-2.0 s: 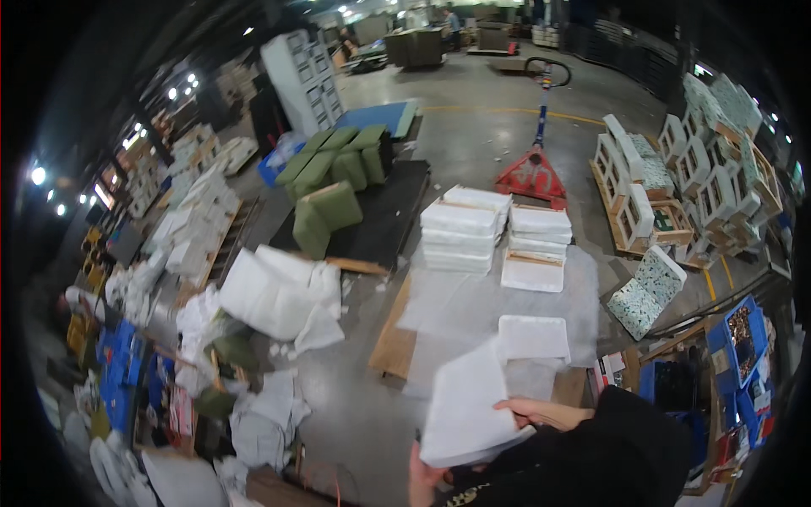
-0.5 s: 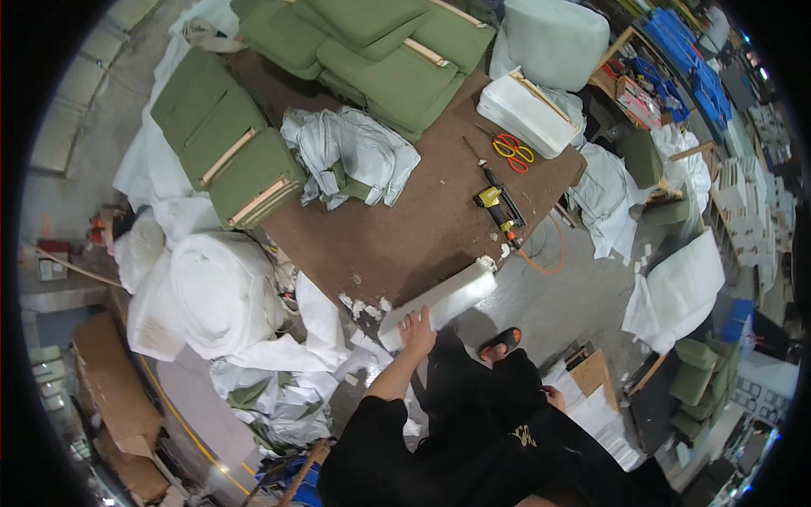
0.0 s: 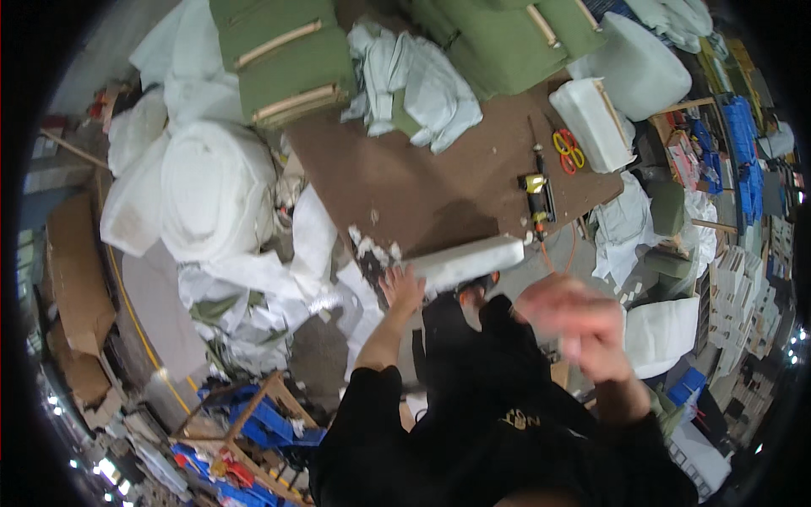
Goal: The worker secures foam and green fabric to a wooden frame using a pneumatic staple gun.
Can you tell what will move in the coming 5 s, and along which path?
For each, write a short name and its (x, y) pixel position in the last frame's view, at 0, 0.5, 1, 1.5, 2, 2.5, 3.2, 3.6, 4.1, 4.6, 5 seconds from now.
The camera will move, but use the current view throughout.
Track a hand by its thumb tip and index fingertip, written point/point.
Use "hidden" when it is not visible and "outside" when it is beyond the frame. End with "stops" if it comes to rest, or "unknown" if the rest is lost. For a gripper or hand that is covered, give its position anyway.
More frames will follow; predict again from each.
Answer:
white batting strip: (361, 317) (361, 317) (361, 317) (361, 317) (361, 317) (368, 329) (353, 382) (314, 421) (330, 448) (378, 442) (431, 449)
left hand: (422, 281)/(408, 265) (424, 296)/(403, 289) (461, 348)/(447, 346) (411, 374)/(407, 370) (365, 381)/(364, 379) (376, 331)/(377, 334) (383, 399)/(386, 394) (334, 431)/(328, 405) (344, 462)/(327, 442) (403, 478)/(380, 472) (447, 450)/(443, 442)
right hand: (562, 346)/(530, 328) outside outside (457, 317)/(466, 319) (459, 385)/(477, 388) unknown

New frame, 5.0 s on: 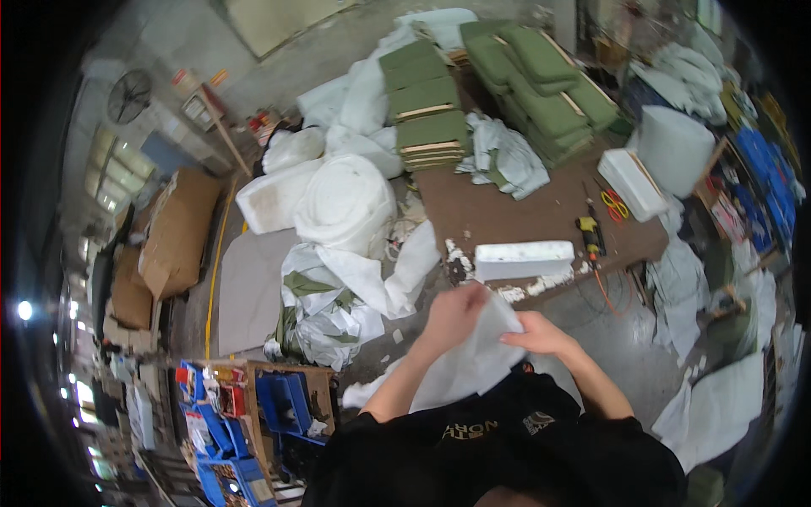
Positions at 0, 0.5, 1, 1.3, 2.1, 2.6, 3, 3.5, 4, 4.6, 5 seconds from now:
white batting strip: (469, 361) (516, 314) (462, 297) (465, 296) (514, 296) (515, 346) (540, 356) (541, 337) (523, 280) (522, 249) (524, 252)
left hand: (486, 303)/(484, 300) (518, 262)/(510, 260) (459, 235)/(457, 225) (497, 258)/(493, 250) (522, 249)/(525, 238) (471, 310)/(463, 296) (513, 352)/(518, 340) (487, 321)/(492, 310) (472, 267)/(469, 262) (451, 269)/(447, 269) (468, 261)/(466, 249)
right hand: (501, 334)/(503, 333) (569, 292)/(566, 283) (563, 318)/(562, 310) (514, 318)/(515, 285) (564, 330)/(567, 323) (578, 335)/(578, 333) (559, 361)/(558, 353) (586, 346)/(584, 345) (587, 305)/(592, 304) (587, 266)/(588, 265) (582, 268)/(585, 272)

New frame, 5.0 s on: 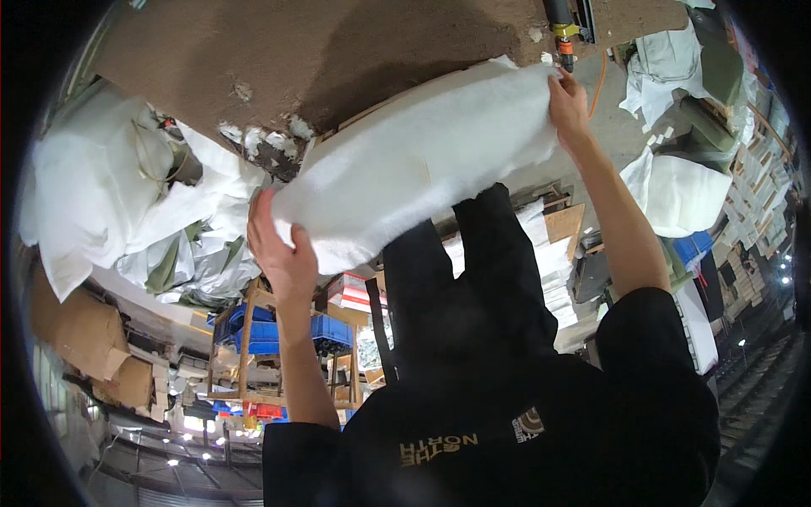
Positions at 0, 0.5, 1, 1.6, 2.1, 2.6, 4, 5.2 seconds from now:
white foam-padded wooden frame: (405, 127) (421, 127) (403, 136) (381, 135) (346, 164) (367, 163) (421, 134) (406, 136)
white batting strip: (418, 152) (436, 145) (410, 148) (401, 168) (339, 197) (368, 174) (440, 172) (414, 184)
torn white batting offcut: hidden hidden hidden hidden hidden (333, 192) (288, 238) (288, 238)
left hand: (295, 220)/(270, 192) (400, 212)/(368, 166) (398, 210)/(368, 163) (421, 203)/(388, 161) (309, 185)/(322, 181) (331, 251)/(334, 258) (491, 214)/(450, 191) (503, 176)/(461, 144)
right hand: (548, 75)/(549, 69) (530, 66)/(528, 58) (528, 140)/(537, 135) (575, 168)/(588, 150) (335, 228)/(325, 218) (346, 202)/(344, 192) (522, 27)/(516, 27) (528, 47)/(528, 56)

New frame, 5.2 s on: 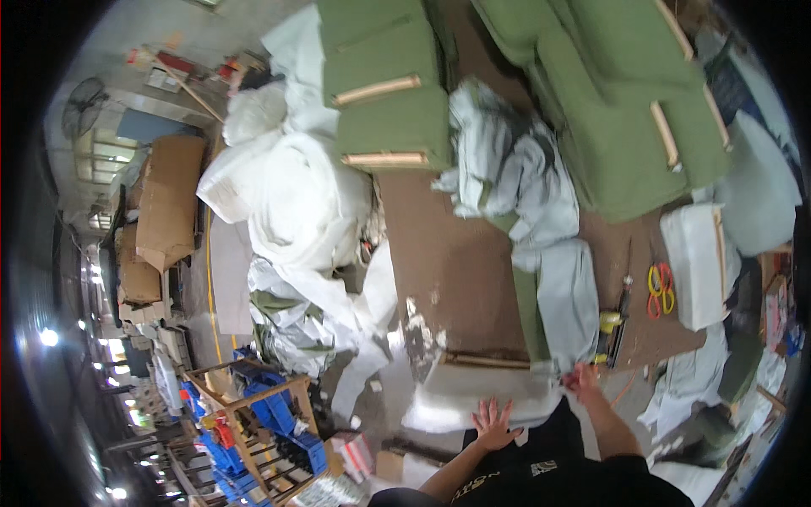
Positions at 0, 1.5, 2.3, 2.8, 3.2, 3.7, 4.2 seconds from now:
white foam-padded wooden frame: (484, 383) (483, 424) (483, 424) (483, 424) (483, 424) (483, 424) hidden
white batting strip: (475, 403) outside stops
green fabric cover with pale lining: (558, 298) (410, 426) (432, 394) (424, 326) (522, 330) (513, 385) (502, 401)
left hand: (518, 430)/(507, 402) (446, 470)/(440, 449) (414, 375)/(413, 361) (468, 360)/(460, 345) (479, 362)/(470, 345) (444, 404)/(438, 388) (456, 419)/(451, 402)
right hand: (573, 364)/(571, 369) (488, 439)/(497, 416) (571, 458)/(569, 443) outside (427, 464)/(427, 445) (590, 397)/(589, 354) (561, 414)/(570, 383)

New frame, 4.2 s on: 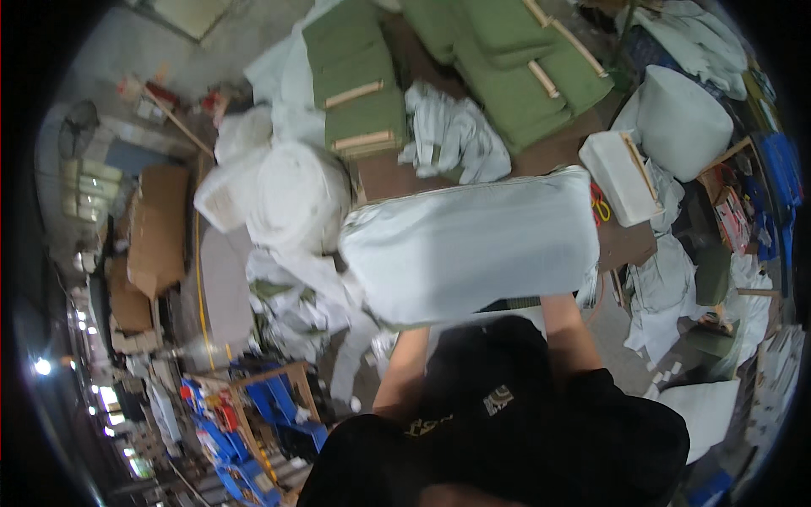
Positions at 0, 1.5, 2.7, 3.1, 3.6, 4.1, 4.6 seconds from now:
white foam-padded wooden frame: hidden (458, 284) (449, 277) (463, 278) (477, 280) stops
green fabric cover with pale lining: (469, 247) (453, 303) (443, 289) (457, 295) (468, 295) (467, 285) (473, 290)
left hand: (438, 278)/(432, 264) (450, 319)/(439, 317) (441, 302)/(432, 287) (472, 319)/(476, 307) (494, 308)/(497, 303) (476, 311)/(482, 313) (486, 306)/(494, 286)
right hand: (514, 241)/(516, 224) (431, 292)/(434, 290) (451, 277)/(456, 277) (466, 311)/(466, 301) (460, 327)/(484, 320) (451, 313)/(476, 305) (493, 320)/(490, 315)

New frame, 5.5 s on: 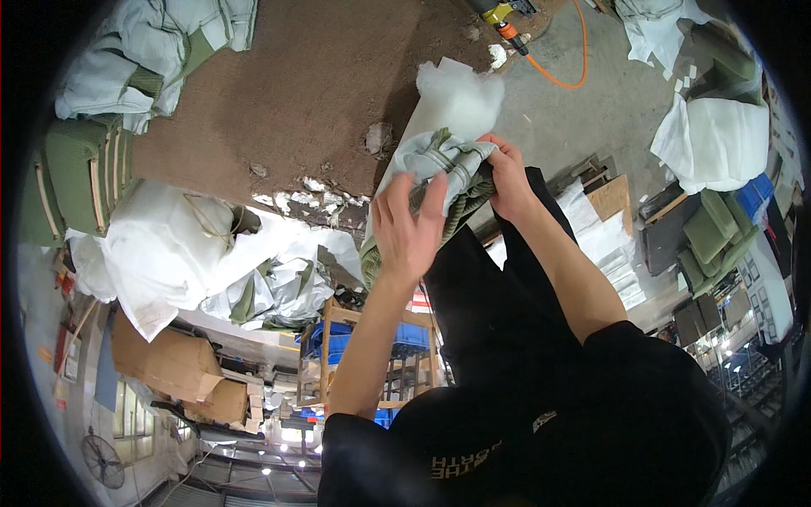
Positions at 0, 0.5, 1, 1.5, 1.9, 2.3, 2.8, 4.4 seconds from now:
white foam-padded wooden frame: (431, 146) (444, 148) (442, 149) (437, 161) (435, 163) (435, 164) (428, 165) (419, 172)
green fabric cover with pale lining: (437, 184) (443, 212) (444, 214) (442, 201) (441, 190) (440, 178) (434, 172) (448, 188)
left hand: (430, 200)/(442, 175) (435, 195)/(457, 159) (447, 178)/(447, 165) (451, 119)/(438, 111) (469, 97)/(446, 104) (453, 82)/(424, 89) (439, 81)/(422, 85) (447, 206)/(441, 193)
right hand: (474, 145)/(471, 149) (474, 161)/(475, 155) (467, 174)/(454, 168) (487, 126)/(464, 134) (482, 103)/(459, 113) (471, 97)/(460, 111) (461, 98)/(462, 114) (409, 202)/(405, 180)

